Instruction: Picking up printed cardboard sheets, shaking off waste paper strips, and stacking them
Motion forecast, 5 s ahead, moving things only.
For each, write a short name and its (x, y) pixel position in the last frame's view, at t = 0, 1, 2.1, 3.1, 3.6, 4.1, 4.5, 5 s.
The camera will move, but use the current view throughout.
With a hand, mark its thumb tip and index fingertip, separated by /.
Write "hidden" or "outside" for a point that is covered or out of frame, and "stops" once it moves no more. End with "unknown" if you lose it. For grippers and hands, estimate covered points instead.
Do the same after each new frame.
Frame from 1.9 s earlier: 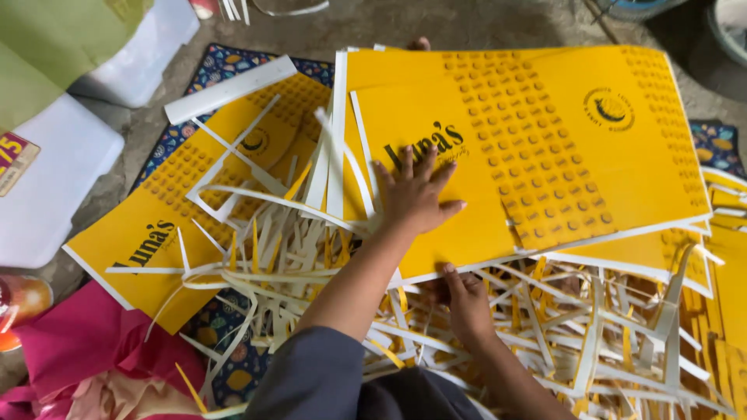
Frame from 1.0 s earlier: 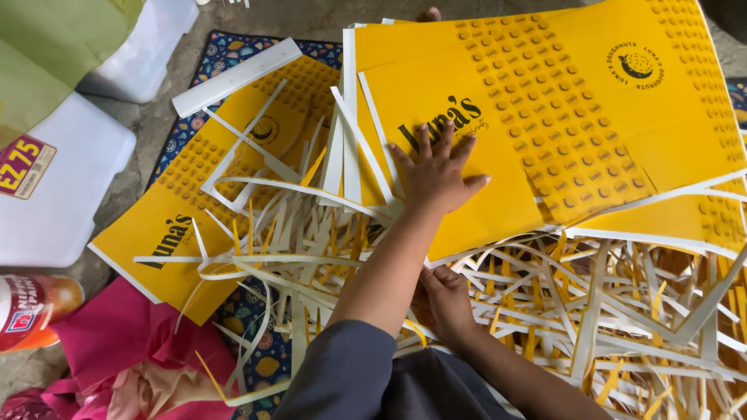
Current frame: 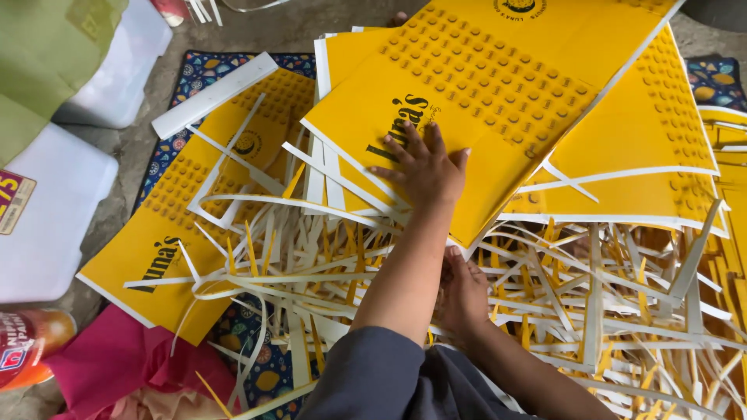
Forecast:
yellow Luna's printed cardboard sheet: (508, 70) (498, 77) (508, 84) (539, 158) (531, 163) (531, 158) (438, 157) (432, 165)
left hand: (462, 149)/(430, 125) (462, 153)/(431, 126) (463, 157)/(435, 129) (448, 152)/(466, 123) (544, 183)/(536, 144) (537, 186)/(533, 145) (425, 180)/(423, 142) (393, 231)/(401, 227)
right hand: (452, 248)/(439, 254) (471, 246)/(459, 253) (442, 254)/(437, 254) (539, 261)/(525, 277) (527, 255)/(520, 269) (532, 266)/(515, 276) (524, 267)/(515, 283) (515, 273)/(506, 284)

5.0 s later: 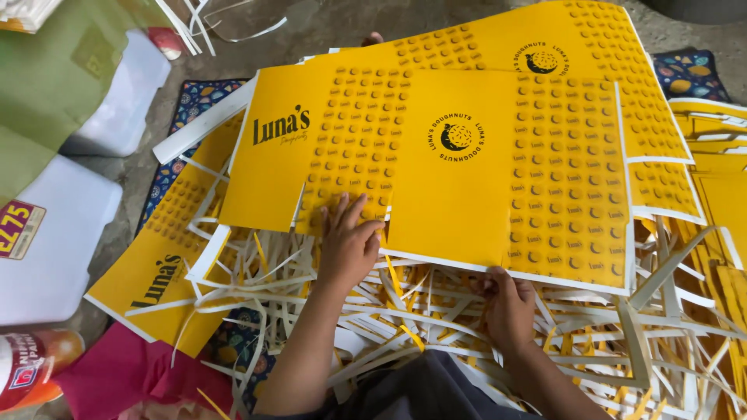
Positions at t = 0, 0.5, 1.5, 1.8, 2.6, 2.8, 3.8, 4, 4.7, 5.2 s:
yellow Luna's printed cardboard sheet: (409, 169) (407, 173) (410, 164) (410, 156) (381, 143) (374, 146) (389, 133) (394, 133) (405, 142) (410, 141)
thin white paper strip: (626, 181) (626, 181) (626, 181) (626, 181) (626, 181) (626, 181) (574, 197) (570, 202) (547, 246) (534, 238)
left hand: (375, 235)/(383, 230) (379, 258)/(379, 257) (488, 220)/(490, 194) (509, 203)/(502, 173) (432, 201)/(439, 175) (435, 190)/(451, 165) (485, 210)/(482, 169) (484, 214)/(481, 172) (483, 221)/(476, 184) (495, 200)/(481, 156)
right hand: (496, 268)/(488, 279) (491, 271)/(483, 281) (508, 266)/(503, 278) (502, 275)/(493, 284) (535, 279)/(520, 276) (559, 283)/(541, 264) (491, 281)/(484, 292) (494, 287)/(486, 297) (487, 279)/(479, 294) (491, 292)/(483, 303)

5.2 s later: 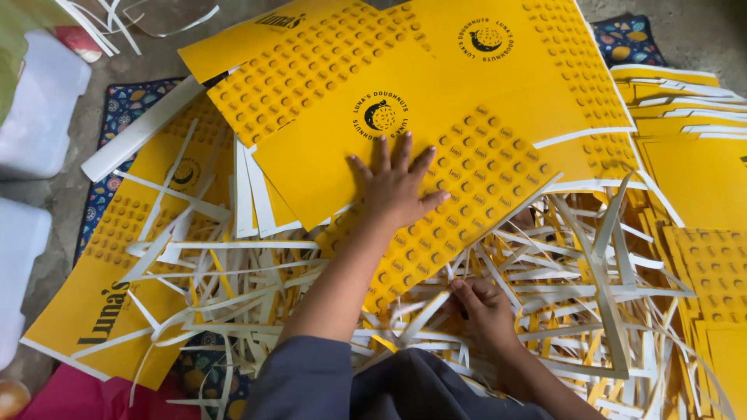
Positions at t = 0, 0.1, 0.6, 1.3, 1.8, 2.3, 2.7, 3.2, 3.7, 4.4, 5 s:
yellow Luna's printed cardboard sheet: (356, 134) (356, 132) (365, 136) (363, 134) (366, 133) (352, 121) (414, 121) (436, 128) (464, 136) (506, 135) (497, 141)
thin white paper strip: (479, 243) (476, 244) (458, 273) (458, 281) (449, 255) (458, 286) hidden hidden hidden hidden hidden
left hand: (450, 188)/(433, 142) (448, 192)/(432, 145) (437, 216)/(429, 168) (420, 231)/(418, 183) (418, 232)/(416, 184) (428, 218)/(423, 168) (515, 192)/(513, 142) (452, 196)/(442, 160) (390, 196)/(365, 157) (282, 244)/(286, 239) (312, 249)/(317, 248)
right hand: (457, 280)/(450, 292) (454, 276)/(444, 288) (464, 266)/(460, 281) (480, 262)/(472, 274) (522, 254)/(492, 259) (530, 313)/(527, 311) (612, 306)/(634, 288) (455, 357)/(443, 306) (491, 269)/(475, 256) (565, 247)/(569, 248) (383, 265)/(379, 247)

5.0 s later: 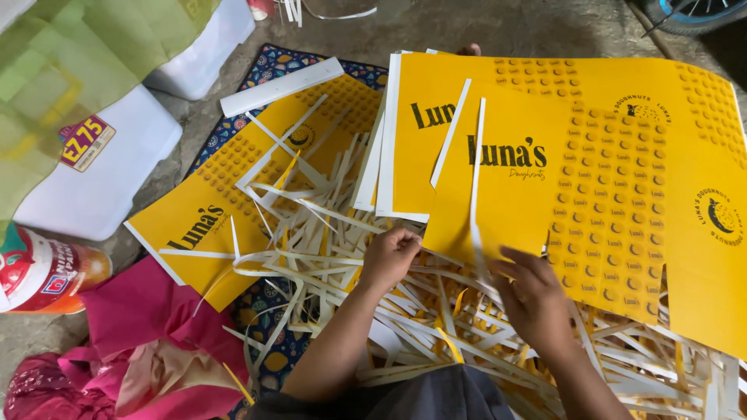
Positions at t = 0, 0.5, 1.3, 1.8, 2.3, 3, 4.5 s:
yellow Luna's printed cardboard sheet: (648, 210) (666, 214) (664, 212) (664, 212) (664, 212) (665, 210) (592, 202)
left hand: (420, 242)/(421, 244) (441, 254)/(444, 257) (443, 253)/(442, 258) (440, 256)/(442, 258) (440, 258)/(442, 259) (438, 253)/(441, 260) (510, 275)/(523, 252)
right hand: (494, 281)/(495, 263) (459, 264)/(458, 248) (459, 268)/(451, 253) (465, 265)/(451, 255) (467, 261)/(452, 254) (463, 259)/(448, 249) outside

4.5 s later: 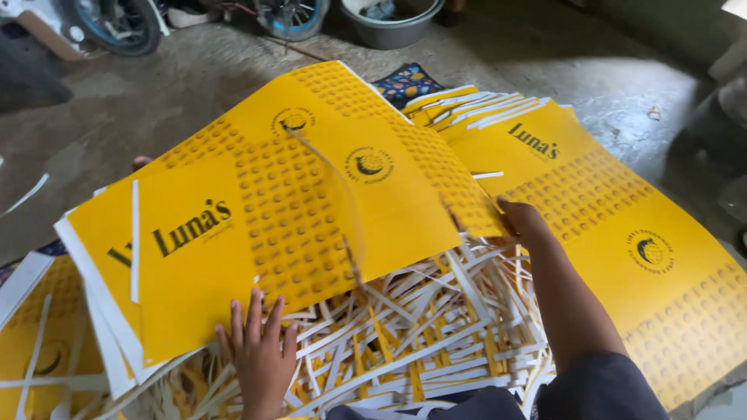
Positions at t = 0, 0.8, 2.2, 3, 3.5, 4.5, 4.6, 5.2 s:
yellow Luna's printed cardboard sheet: (315, 210) (630, 166) (520, 189) (520, 189) (520, 189) hidden hidden hidden
yellow Luna's printed cardboard sheet: (263, 126) (263, 126) (263, 126) (286, 197) (311, 189) (365, 185) (366, 184) (356, 187)
wide white paper strip: hidden hidden hidden (76, 363) (70, 362) (206, 366) (206, 366) (189, 368)
left hand: (293, 325)/(282, 302) (338, 284)/(326, 265) (257, 312)/(239, 288) (217, 359)/(222, 341) (242, 366)/(241, 346) (129, 330)/(88, 329) (123, 316)/(98, 320) (112, 308)/(94, 301)
right hand: (498, 198)/(501, 214) (715, 320)/(712, 324) unknown

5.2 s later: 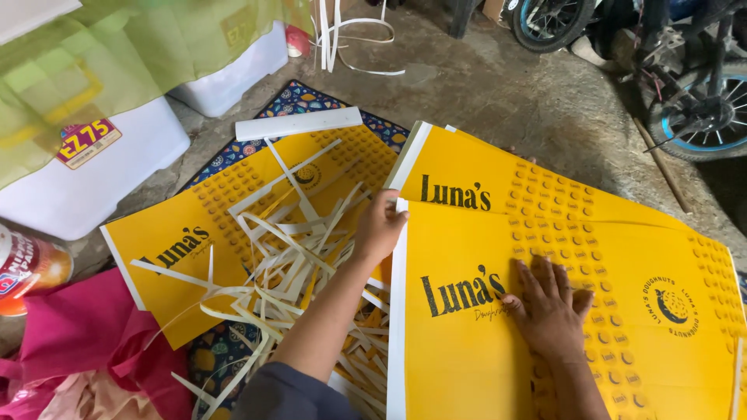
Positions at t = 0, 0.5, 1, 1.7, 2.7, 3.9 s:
yellow Luna's printed cardboard sheet: (607, 321) (610, 321) (609, 329) (604, 337) (606, 343) (621, 299)
wide white paper strip: (398, 306) (393, 307) (396, 316) (397, 324) (397, 318) (412, 279)
left hand: (407, 214)/(400, 196) (388, 211)/(391, 215) (401, 266)/(384, 248) (382, 302)/(383, 303) (386, 322)/(382, 317) (413, 310)/(413, 320)
right hand: (506, 294)/(520, 260) (504, 292)/(520, 259) (507, 288)/(524, 261) (507, 289)/(525, 264) (510, 288)/(526, 263) (481, 282)/(492, 253)

